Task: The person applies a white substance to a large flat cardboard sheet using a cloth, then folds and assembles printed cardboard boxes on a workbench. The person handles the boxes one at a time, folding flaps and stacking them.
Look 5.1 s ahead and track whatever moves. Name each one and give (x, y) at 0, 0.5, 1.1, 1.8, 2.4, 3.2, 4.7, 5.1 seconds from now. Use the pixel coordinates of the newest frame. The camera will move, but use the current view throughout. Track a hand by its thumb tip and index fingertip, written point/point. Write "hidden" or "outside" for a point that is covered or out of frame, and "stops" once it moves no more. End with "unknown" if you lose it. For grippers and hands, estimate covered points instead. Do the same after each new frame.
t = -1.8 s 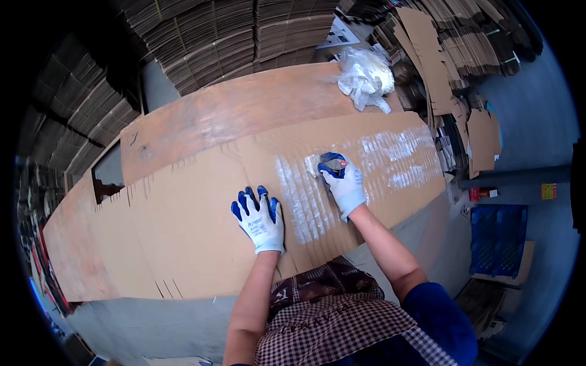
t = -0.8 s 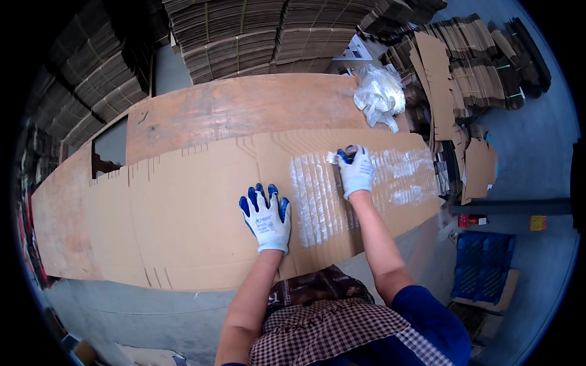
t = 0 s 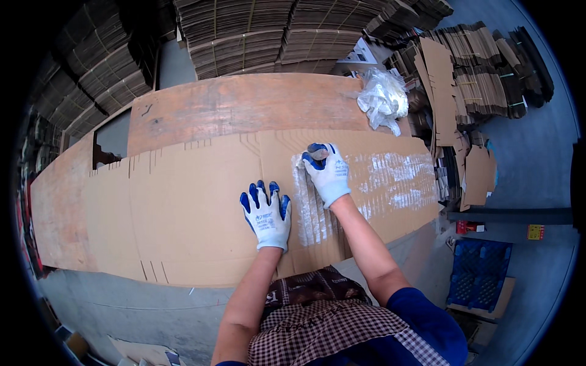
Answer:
wooden-handled glue brush: (314, 156) (321, 159) (313, 155) (319, 173) (325, 163) (339, 165) (364, 201) (358, 202)
right hand: (304, 158)/(314, 150) (310, 164)/(317, 156) (306, 159)/(312, 152) (315, 177)/(323, 169) (321, 165)/(331, 158) (334, 165)/(346, 160) (358, 207)/(366, 195) (354, 207)/(360, 192)

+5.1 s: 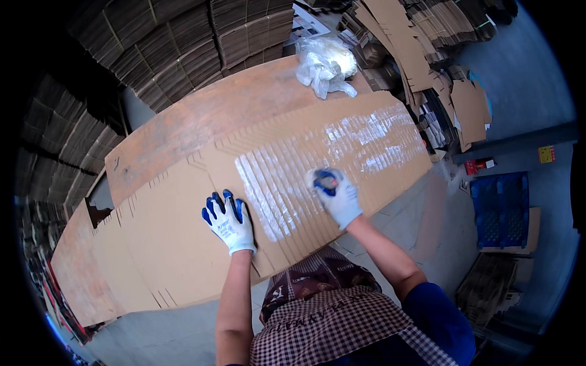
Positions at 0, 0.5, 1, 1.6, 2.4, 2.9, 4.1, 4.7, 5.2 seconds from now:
wooden-handled glue brush: (322, 181) (315, 185) (315, 217) (311, 213) (296, 238) (328, 216) (326, 224) (342, 184) (348, 195)
right hand: (319, 188)/(321, 170) (312, 194)/(318, 180) (309, 224)/(317, 208) (302, 219)/(310, 202) (294, 242)/(302, 225) (315, 225)/(326, 210) (328, 229)/(328, 212) (337, 203)/(333, 186) (350, 211)/(343, 193)

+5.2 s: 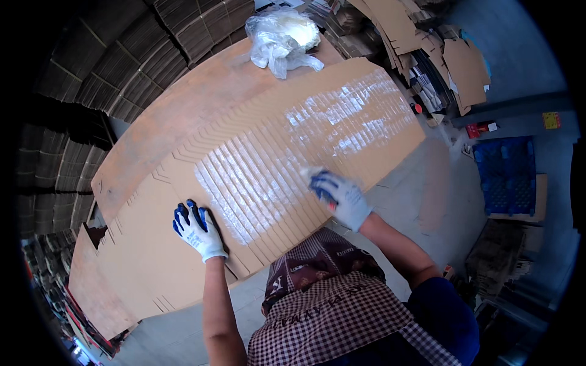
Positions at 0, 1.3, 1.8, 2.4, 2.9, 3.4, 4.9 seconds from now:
wooden-handled glue brush: (318, 186) (312, 210) (345, 174) (342, 187) (362, 176) (358, 173) (358, 138)
right hand: (323, 203)/(311, 185) (323, 223)/(309, 213) (346, 193)/(339, 175) (339, 189)/(349, 173) (359, 180)/(368, 166) (353, 180)/(363, 162) (357, 158)/(354, 140)

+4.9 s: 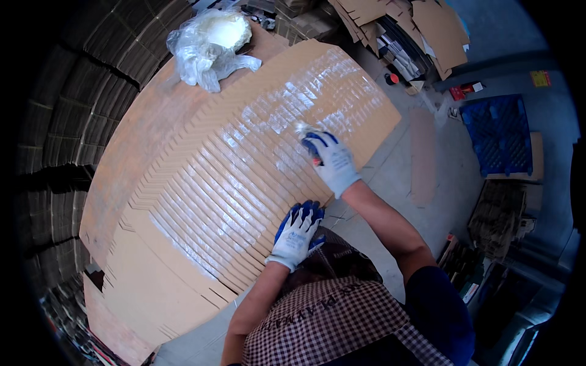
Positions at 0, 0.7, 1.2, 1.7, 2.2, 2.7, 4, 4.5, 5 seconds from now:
wooden-handled glue brush: (309, 142) (344, 146) (351, 140) (361, 142) (358, 140) (347, 115) (375, 88) (378, 98) (376, 119)
left hand: (322, 239)/(319, 213) (321, 241)/(318, 213) (340, 223)/(335, 194) (344, 222)/(337, 192) (349, 211)/(346, 178) (349, 211)/(344, 183) (358, 200)/(356, 169) (357, 201)/(356, 168) unknown
right hand: (312, 164)/(304, 146) (336, 153)/(348, 139) (339, 150)/(353, 135) (351, 148)/(365, 133) (350, 146)/(361, 131) (339, 126)/(349, 112) (372, 101)/(370, 86) (378, 105)/(375, 93) (384, 128)/(376, 117)

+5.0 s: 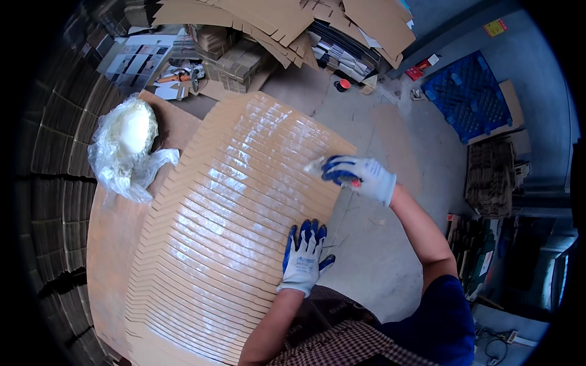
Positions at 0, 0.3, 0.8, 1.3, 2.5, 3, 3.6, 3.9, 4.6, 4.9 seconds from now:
wooden-handled glue brush: (331, 172) (333, 161) (327, 189) (322, 200) (200, 259) (173, 275) (168, 256) (159, 280) (173, 237) (172, 236)
right hand: (342, 179)/(329, 170) (344, 174)/(329, 165) (345, 198)/(329, 189) (337, 213)/(320, 207) (222, 268)/(202, 263) (170, 281)/(171, 265) (164, 260)/(165, 251) (158, 281)/(157, 271) (169, 239)/(174, 227) (171, 239)/(175, 225)

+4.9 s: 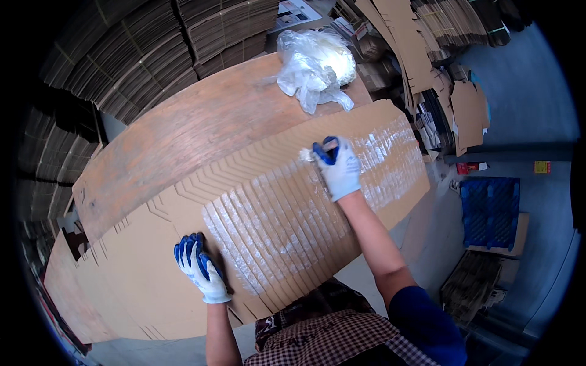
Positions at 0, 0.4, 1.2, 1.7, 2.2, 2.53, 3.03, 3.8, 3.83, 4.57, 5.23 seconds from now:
wooden-handled glue brush: (319, 150) (344, 186) (338, 204) (351, 190) (381, 143) (381, 140) (386, 128) (338, 152) (333, 155) (371, 176) (378, 163)
left hand: (204, 254)/(200, 238) (201, 255)/(197, 242) (198, 257)/(194, 242) (196, 258)/(190, 243) (196, 259)/(189, 244) (196, 260)/(189, 246) (198, 259)/(191, 245) (199, 257)/(194, 243) (200, 256)/(195, 242) (384, 262)/(386, 242) (382, 256)/(382, 233)
right hand: (316, 151)/(331, 145) (334, 190)/(347, 176) (335, 216)/(336, 198) (358, 201)/(354, 185) (378, 155)/(379, 142) (377, 139)/(388, 135) (379, 124)/(390, 124) (334, 151)/(345, 143) (332, 154)/(342, 146) (369, 191)/(367, 175) (378, 177)/(378, 162)

